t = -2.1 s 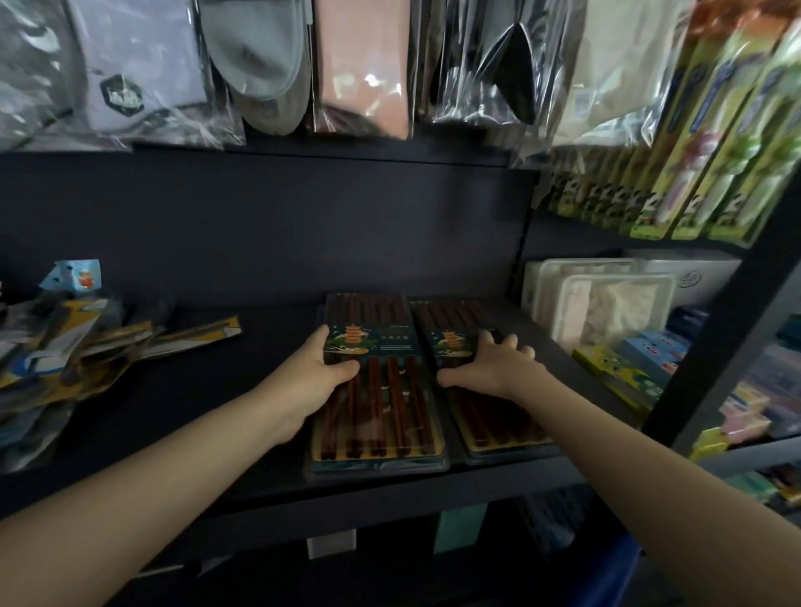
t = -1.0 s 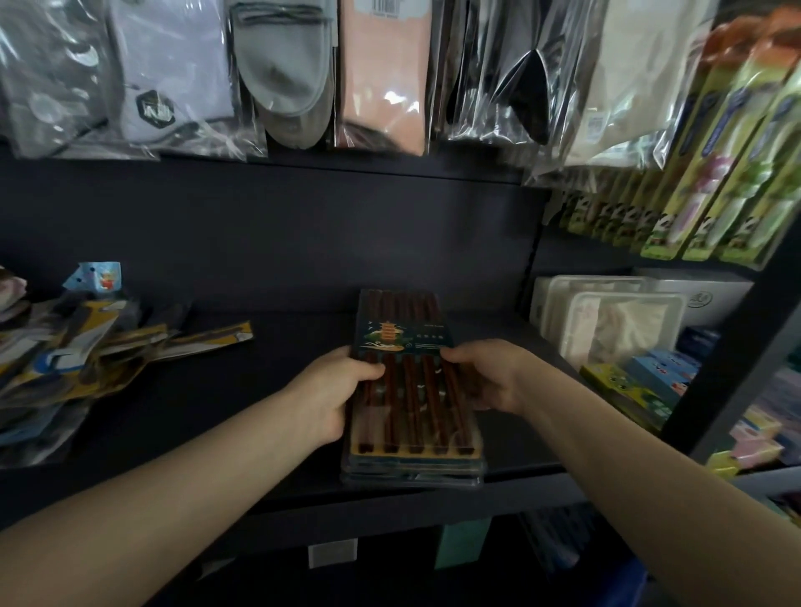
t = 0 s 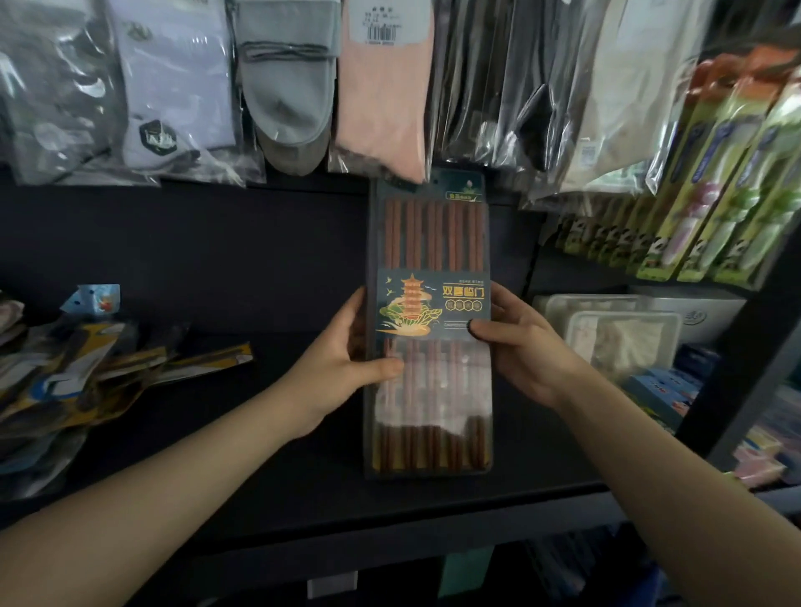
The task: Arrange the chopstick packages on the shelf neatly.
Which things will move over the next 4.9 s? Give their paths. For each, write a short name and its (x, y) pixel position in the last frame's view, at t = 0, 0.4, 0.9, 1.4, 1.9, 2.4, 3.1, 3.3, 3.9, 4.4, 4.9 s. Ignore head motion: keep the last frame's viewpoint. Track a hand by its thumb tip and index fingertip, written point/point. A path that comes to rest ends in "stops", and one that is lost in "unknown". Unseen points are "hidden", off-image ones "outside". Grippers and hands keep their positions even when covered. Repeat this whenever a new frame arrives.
stack of chopstick packages: (427, 330) (382, 408) (405, 264) (383, 280) (385, 287) (479, 363) (516, 406) (523, 405) (548, 405) (554, 404) (574, 397)
brown chopstick package with green label: (431, 325) (394, 386) (414, 259) (387, 287) (394, 286) (468, 347) (497, 379) (504, 378) (513, 370) (512, 361) (528, 353)
left hand: (407, 364)/(377, 281) (371, 419)/(360, 361) (378, 327)/(331, 222) (385, 257)/(334, 170) (349, 353)/(317, 261) (444, 366)/(449, 333) (485, 404)/(451, 353) (490, 400)/(461, 346) (517, 383)/(513, 359) (520, 414)/(518, 379) (434, 370)/(440, 342)
right hand: (460, 330)/(453, 282) (388, 359)/(398, 340) (417, 297)/(442, 232) (396, 276)/(423, 191) (416, 334)/(428, 251) (494, 340)/(490, 340) (562, 451)/(547, 381) (573, 479)/(572, 385) (563, 461)/(582, 387) (579, 467)/(560, 395) (487, 441)/(472, 418)

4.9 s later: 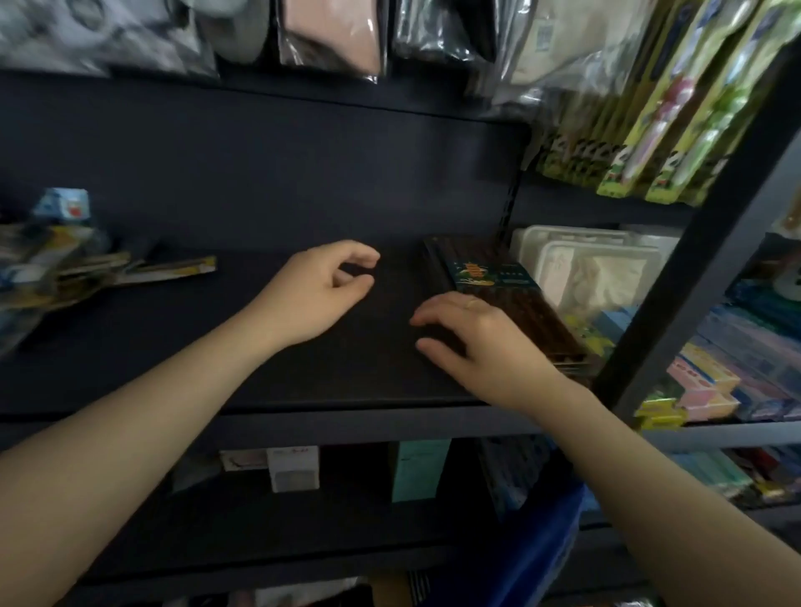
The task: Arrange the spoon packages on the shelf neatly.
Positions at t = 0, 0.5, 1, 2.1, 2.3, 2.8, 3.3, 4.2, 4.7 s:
spoon package with yellow card: hidden hidden hidden (11, 297) (14, 318) outside outside outside outside
bunch of yellow-card spoon packages: hidden hidden hidden (32, 315) (18, 336) (12, 337) (12, 337) outside outside
left hand: (373, 275)/(385, 251) (10, 266)/(27, 242) (9, 284)/(25, 245) outside/(32, 300) outside outside outside/(14, 283) (24, 284)/(27, 250) outside
right hand: (417, 343)/(411, 326) (92, 306)/(92, 277) (56, 297)/(63, 267) (41, 268)/(53, 246) (6, 284)/(39, 255) (28, 192)/(5, 179) (36, 249)/(65, 246) (66, 169)/(53, 173) (73, 203)/(58, 196)

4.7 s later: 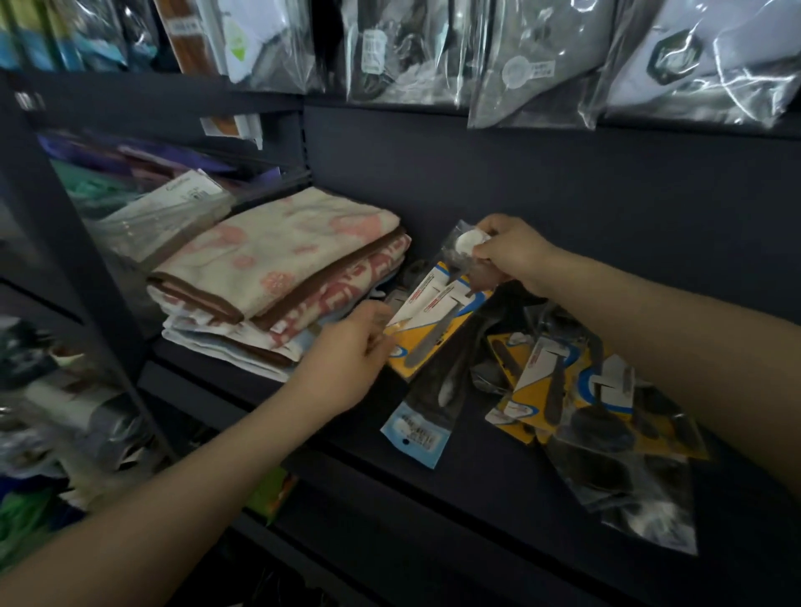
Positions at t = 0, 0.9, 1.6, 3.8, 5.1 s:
bunch of yellow-card spoon packages: (438, 307) (424, 318) (431, 324) stops
long spoon package with blue header: (447, 383) (447, 383) (447, 383) (447, 383) (492, 364)
left hand: (398, 334)/(397, 317) (390, 341)/(407, 306) (363, 343)/(409, 317) (365, 341)/(406, 324) (471, 391)/(477, 368)
right hand: (475, 250)/(467, 242) (459, 273)/(453, 261) (461, 307)/(436, 293) (480, 281)/(479, 277) (586, 348)/(568, 330)

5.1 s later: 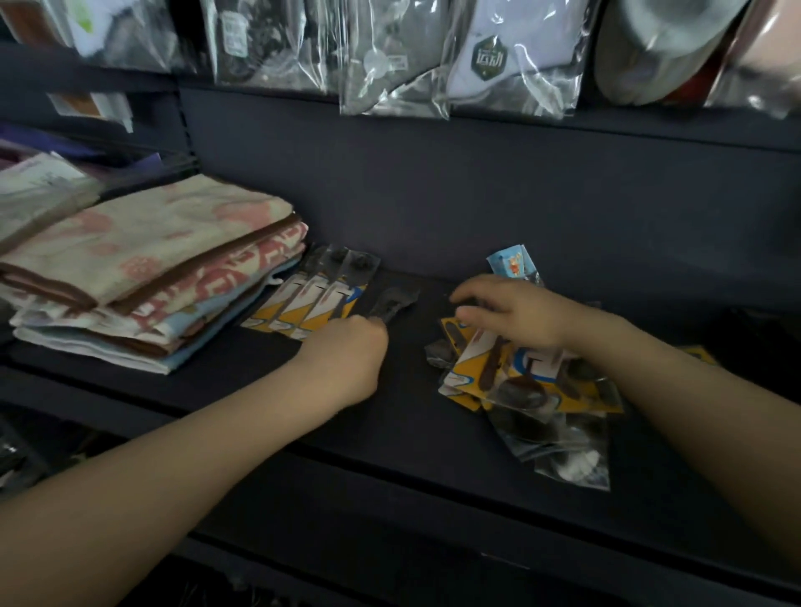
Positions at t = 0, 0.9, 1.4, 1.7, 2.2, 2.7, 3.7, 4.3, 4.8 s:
long spoon package with blue header: (373, 328) (264, 347) (261, 334) (271, 304) stops
spoon package with yellow card: (476, 355) (476, 355) (476, 355) (502, 362) (472, 336) (452, 292) (366, 307) (352, 300) (352, 300)
spoon package with yellow card: hidden hidden hidden hidden (489, 370) (489, 370) (489, 370) (482, 356) (455, 290)
left hand: (363, 358)/(368, 338) (234, 368)/(249, 358) (260, 364)/(259, 366) (332, 365)/(348, 348) (487, 365)/(459, 332) (432, 333)/(423, 293) (339, 341)/(357, 325) (386, 335)/(391, 307) (449, 247)/(447, 260)
right hand: (456, 309)/(446, 297) (307, 274)/(304, 266) (344, 272)/(335, 260) (472, 363)/(448, 354) (476, 324)/(499, 292) (492, 216)/(496, 220) (406, 274)/(412, 280) (448, 315)/(443, 302) (432, 187)/(429, 176)

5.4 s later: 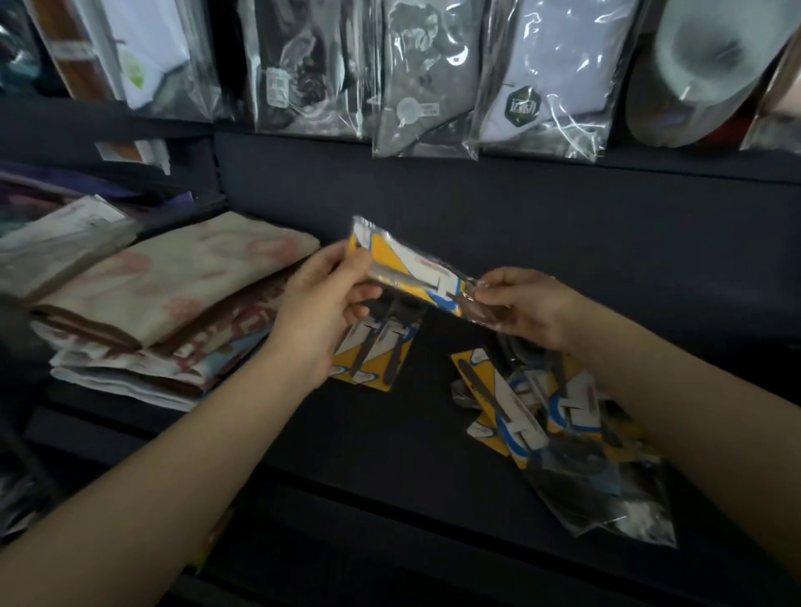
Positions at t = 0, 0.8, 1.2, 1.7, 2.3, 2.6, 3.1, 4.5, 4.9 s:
spoon package with yellow card: (419, 275) (428, 339) (417, 347) stops
spoon package with yellow card: (516, 417) (516, 417) (516, 417) (517, 422) (471, 273) (423, 289) (427, 371) (447, 357) (446, 363)
spoon package with yellow card: hidden hidden hidden hidden (504, 391) (504, 391) (504, 391) (501, 396) (534, 364)
left hand: (367, 249)/(365, 246) (400, 365)/(400, 339) (393, 382)/(404, 362) (397, 384)/(405, 370) (430, 309)/(444, 309) (405, 281)/(394, 263) (437, 351)/(434, 313) (425, 395)/(434, 360) (441, 397)/(441, 334)
right hand: (471, 297)/(471, 288) (453, 296)/(454, 293) (441, 306)/(444, 297) (465, 368)/(460, 363) (544, 271)/(545, 265) (482, 329)/(484, 315) (463, 279)/(454, 281) (478, 410)/(461, 379) (481, 379)/(478, 351)

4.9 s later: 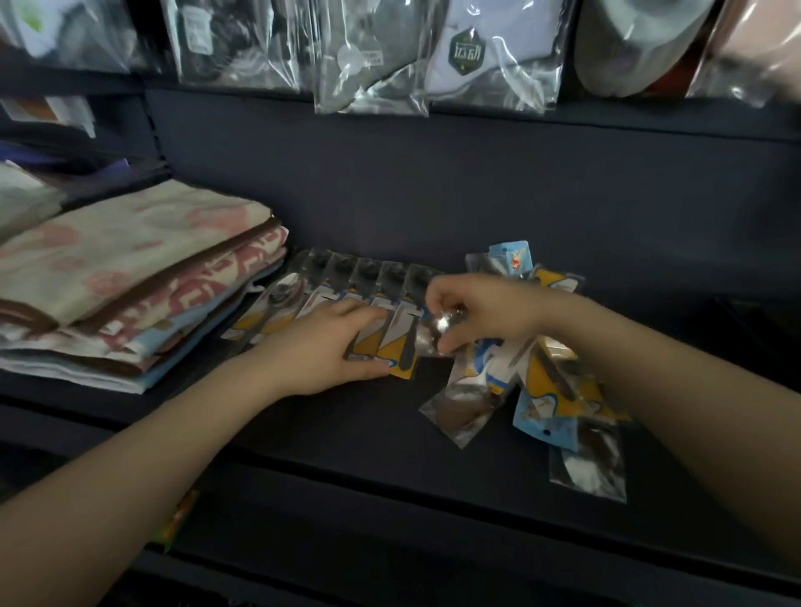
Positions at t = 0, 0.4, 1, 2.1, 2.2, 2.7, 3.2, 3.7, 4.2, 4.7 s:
spoon package with yellow card: (482, 328) (437, 250) (318, 290) (261, 342) (265, 342) (268, 331) stops
spoon package with yellow card: (486, 373) (486, 373) (486, 373) (486, 373) (486, 373) (486, 373) (459, 417) (312, 302) (287, 352) (301, 358)
left hand: (394, 365)/(396, 303) (429, 395)/(434, 314) (312, 329)/(301, 278) (244, 411)/(263, 341) (255, 407)/(268, 347) (296, 401)/(315, 360) (323, 421)/(344, 374) (308, 389)/(301, 347) (271, 374)/(268, 337) (279, 407)/(285, 382)
right hand: (435, 346)/(431, 318) (452, 173)/(433, 158) (387, 219)/(382, 216) (325, 280)/(322, 284) (325, 285)/(323, 289) (410, 364)/(388, 363) (407, 437)/(401, 417) (349, 155)/(338, 129) (334, 285)/(338, 287) (352, 290)/(350, 304)

